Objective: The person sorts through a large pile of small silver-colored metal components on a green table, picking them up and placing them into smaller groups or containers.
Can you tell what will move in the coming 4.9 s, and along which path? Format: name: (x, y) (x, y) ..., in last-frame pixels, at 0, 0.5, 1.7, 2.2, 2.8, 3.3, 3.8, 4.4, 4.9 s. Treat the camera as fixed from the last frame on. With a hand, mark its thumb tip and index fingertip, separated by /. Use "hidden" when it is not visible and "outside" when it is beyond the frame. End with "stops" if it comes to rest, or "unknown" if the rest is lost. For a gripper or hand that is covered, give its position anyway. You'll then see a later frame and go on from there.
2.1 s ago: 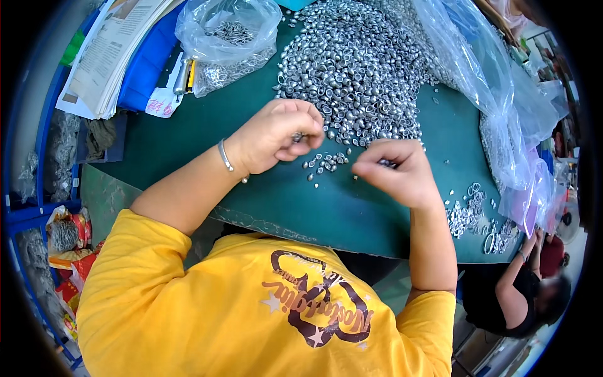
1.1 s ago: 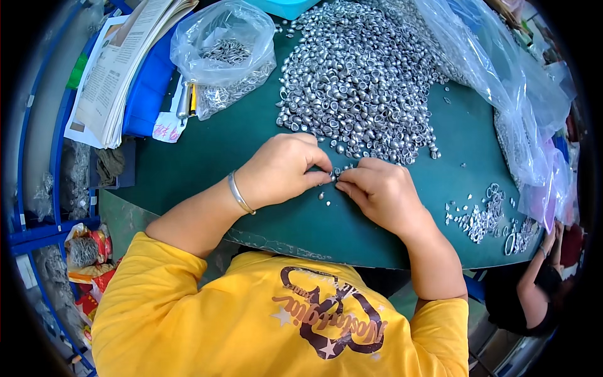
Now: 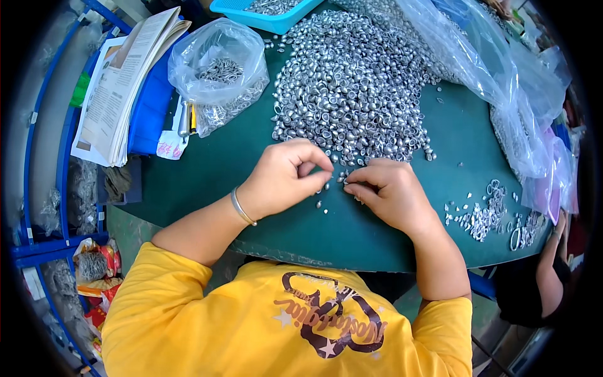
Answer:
handful of silver metal caps: (381, 176) (389, 172) hidden (400, 169) (392, 190) (387, 190) (382, 191) (375, 181) (528, 131)
left hand: (326, 176)/(325, 169) (316, 149)/(321, 152) (338, 183)/(343, 175) (315, 151)/(319, 154) (319, 150)/(323, 150) (311, 191)/(314, 184) (319, 166)/(326, 167) (388, 149)/(398, 147) (333, 122)/(344, 118)
right hand: (352, 187)/(352, 181) (364, 171)/(362, 170) (370, 165)/(359, 168) (371, 169)/(371, 162) (369, 169)/(368, 173) (331, 205)/(334, 201) (369, 155)/(359, 171) (372, 133)/(350, 143) (535, 118)/(529, 112)

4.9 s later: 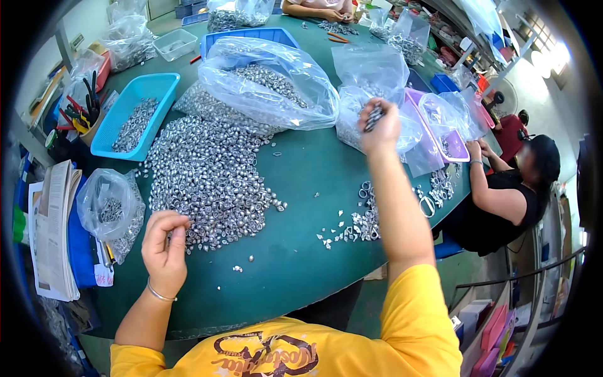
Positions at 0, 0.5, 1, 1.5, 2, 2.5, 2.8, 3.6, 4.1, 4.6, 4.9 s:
left hand: (181, 228)/(185, 223) (196, 261)/(198, 256) (232, 277)/(231, 273) (190, 245)/(191, 238) (193, 244)/(188, 224) (216, 259)/(208, 248) (215, 265)/(211, 258) (221, 260)/(221, 254) (202, 248)/(204, 241) (219, 259)/(218, 253) (217, 258)/(218, 251)
right hand: (376, 102)/(366, 102) (312, 169)/(304, 162) (246, 267)/(243, 264) (316, 217)/(314, 213) (302, 225)/(293, 218) (247, 260)/(232, 255) (243, 242)/(237, 237) (242, 238)/(237, 236) (246, 237)/(239, 234) (246, 238)/(242, 237) (250, 247)/(241, 245)

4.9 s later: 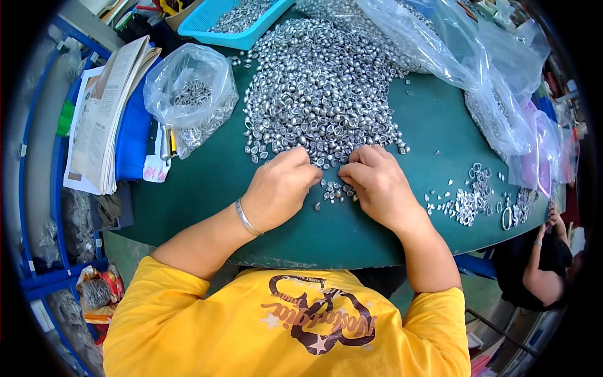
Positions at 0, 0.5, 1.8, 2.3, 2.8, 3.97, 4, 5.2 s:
handful of silver metal caps: hidden hidden hidden (299, 185) hidden (286, 212) (287, 212) (349, 234)
left hand: (312, 181)/(319, 173) (309, 164)/(316, 167) (315, 203)/(316, 195) (301, 179)/(309, 176) (336, 196)/(341, 190) (287, 196)/(293, 194) (288, 197)/(294, 194) (351, 206)/(366, 216)
right hand: (356, 181)/(347, 176) (359, 162)/(353, 163) (353, 178)/(348, 174) (376, 168)/(371, 158) (364, 201)/(360, 191) (376, 146)/(381, 146) (374, 149)/(379, 147) (359, 226)/(355, 211)

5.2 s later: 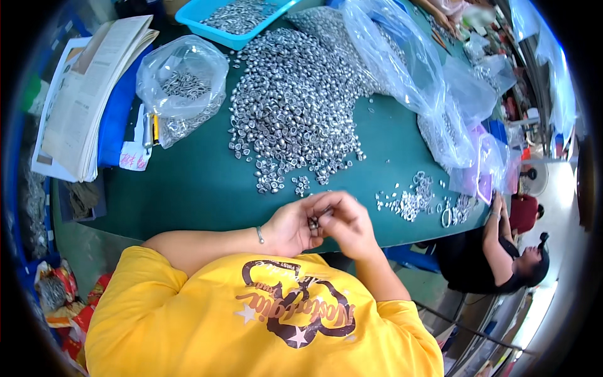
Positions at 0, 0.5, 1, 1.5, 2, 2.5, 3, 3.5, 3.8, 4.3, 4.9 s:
left hand: (315, 200)/(328, 209) (317, 207)/(325, 221) stops
right hand: (326, 217)/(324, 204) (352, 169)/(352, 163) (367, 175)/(365, 168) (355, 178)/(352, 175) (361, 162)/(363, 159) (358, 161)/(360, 158) (389, 158)/(385, 157) (379, 159)/(372, 161) (385, 158)/(379, 160) (370, 151)/(368, 150) (387, 154)/(377, 154)

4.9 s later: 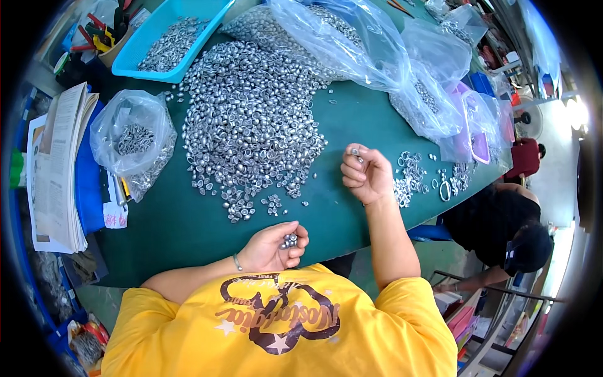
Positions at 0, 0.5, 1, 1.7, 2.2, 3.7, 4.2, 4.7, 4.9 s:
handful of silver metal caps: (289, 241) (289, 241) (290, 242) (290, 241) (295, 235) (288, 250) (288, 252) (293, 235) (286, 229)
left hand: (293, 222)/(303, 235) (294, 222)/(304, 234) (294, 222)/(304, 234) (296, 222)/(306, 234) (298, 215)/(311, 225) (298, 226)/(302, 246) (297, 229)/(302, 246) (285, 211)/(314, 211) (284, 209)/(305, 207)
right hand: (360, 147)/(348, 150) (334, 143)/(332, 143) (328, 145)/(327, 143) (328, 161)/(330, 159) (221, 35)/(207, 41) (294, 205)/(288, 174) (308, 212)/(296, 193) (341, 197)/(341, 179) (341, 199)/(343, 184)

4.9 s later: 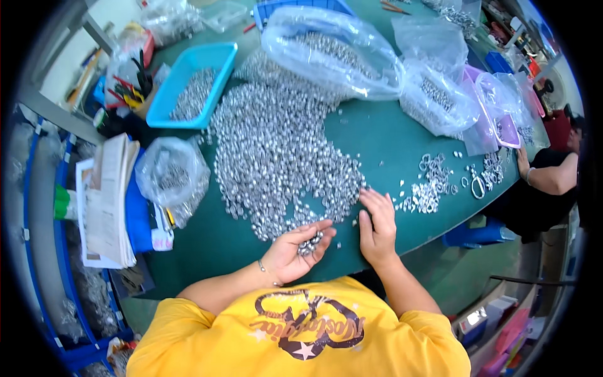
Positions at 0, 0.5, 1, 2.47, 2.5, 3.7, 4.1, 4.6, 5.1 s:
left hand: (307, 225)/(327, 223) (297, 27)/(317, 40) (305, 165)/(307, 160) (317, 207)/(321, 201) (316, 208)/(321, 202) (297, 211)/(304, 204) (322, 196)/(324, 195) (283, 200)/(291, 191) (283, 211)/(288, 191)
right hand: (363, 212)/(362, 198) (368, 210)/(369, 199) (360, 218)/(358, 212) (356, 199)/(352, 194) (352, 195)/(349, 193) (346, 185)/(341, 178) (340, 190)/(340, 188) (346, 192)/(340, 185) (313, 212)/(313, 211)

